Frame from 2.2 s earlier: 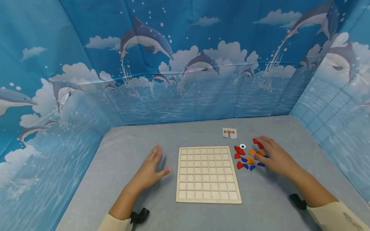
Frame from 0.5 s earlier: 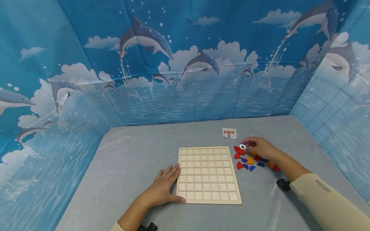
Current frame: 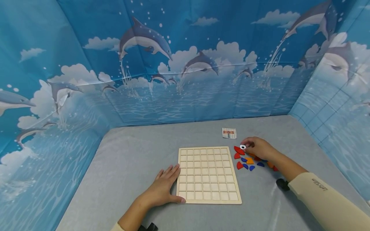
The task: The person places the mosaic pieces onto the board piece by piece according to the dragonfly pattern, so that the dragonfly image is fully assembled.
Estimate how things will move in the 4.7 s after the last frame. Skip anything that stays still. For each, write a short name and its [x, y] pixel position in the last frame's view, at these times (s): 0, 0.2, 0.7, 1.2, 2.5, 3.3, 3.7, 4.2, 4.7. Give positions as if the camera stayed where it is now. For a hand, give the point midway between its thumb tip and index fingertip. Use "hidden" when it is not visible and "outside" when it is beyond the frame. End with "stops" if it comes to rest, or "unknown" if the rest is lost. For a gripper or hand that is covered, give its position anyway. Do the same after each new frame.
white round eye piece: [243, 147] [243, 147] [241, 145] [228, 147] [201, 152] [198, 157] stops
right hand: [247, 148] [248, 148] [246, 146] [234, 148] [207, 153] [203, 158] [202, 158] [203, 156] [213, 148]

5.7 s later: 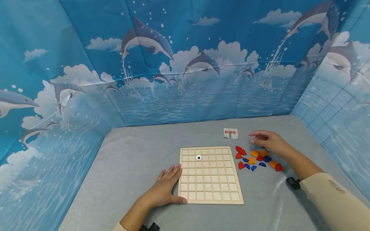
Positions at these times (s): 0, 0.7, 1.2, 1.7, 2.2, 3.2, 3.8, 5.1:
white round eye piece: [269, 148] [269, 148] [269, 148] [269, 148] [269, 147] [262, 142] [244, 143] [215, 150]
right hand: [255, 138] [271, 140] [272, 146] [272, 148] [272, 149] [265, 142] [248, 142] [220, 148]

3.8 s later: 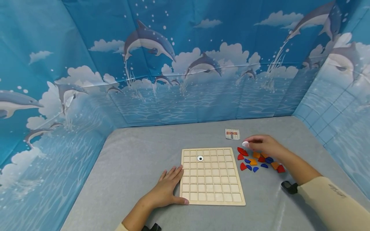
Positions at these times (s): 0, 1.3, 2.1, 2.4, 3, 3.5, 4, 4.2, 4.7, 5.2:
white round eye piece: [246, 144] [217, 151] [209, 156] stops
right hand: [250, 143] [222, 149] [215, 155] [214, 156] [213, 157] [213, 157] [217, 151] [222, 147] [238, 144] [245, 147]

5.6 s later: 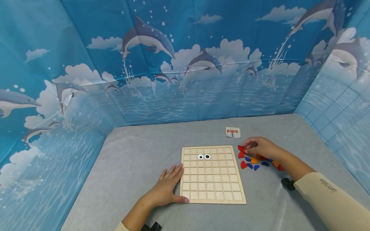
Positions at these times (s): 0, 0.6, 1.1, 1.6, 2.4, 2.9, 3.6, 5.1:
red quarter-circle piece: [245, 151] [245, 151] [245, 150] [235, 149] [214, 157] [205, 160] [202, 163] [201, 164]
right hand: [248, 150] [249, 153] [248, 150] [239, 149] [220, 155] [212, 157] [209, 161] [208, 163]

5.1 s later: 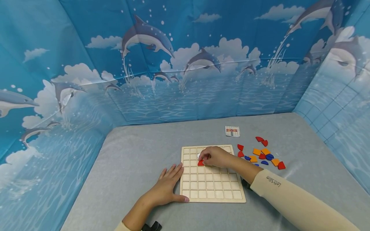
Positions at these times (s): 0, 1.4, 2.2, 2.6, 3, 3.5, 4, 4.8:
red quarter-circle piece: [241, 147] [241, 147] [241, 147] [240, 146] [240, 147] [240, 147] [238, 145] [220, 153]
right hand: [207, 162] [233, 138] [244, 143] [245, 147] [246, 149] [245, 149] [243, 145] [225, 152]

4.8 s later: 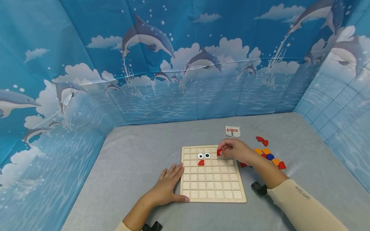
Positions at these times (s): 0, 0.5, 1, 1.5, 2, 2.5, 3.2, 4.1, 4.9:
red quarter-circle piece: [220, 153] [213, 160] [211, 162] stops
right hand: [225, 152] [218, 157] [215, 160] [212, 161] [212, 161] [212, 162] [211, 162] [226, 143] [243, 150]

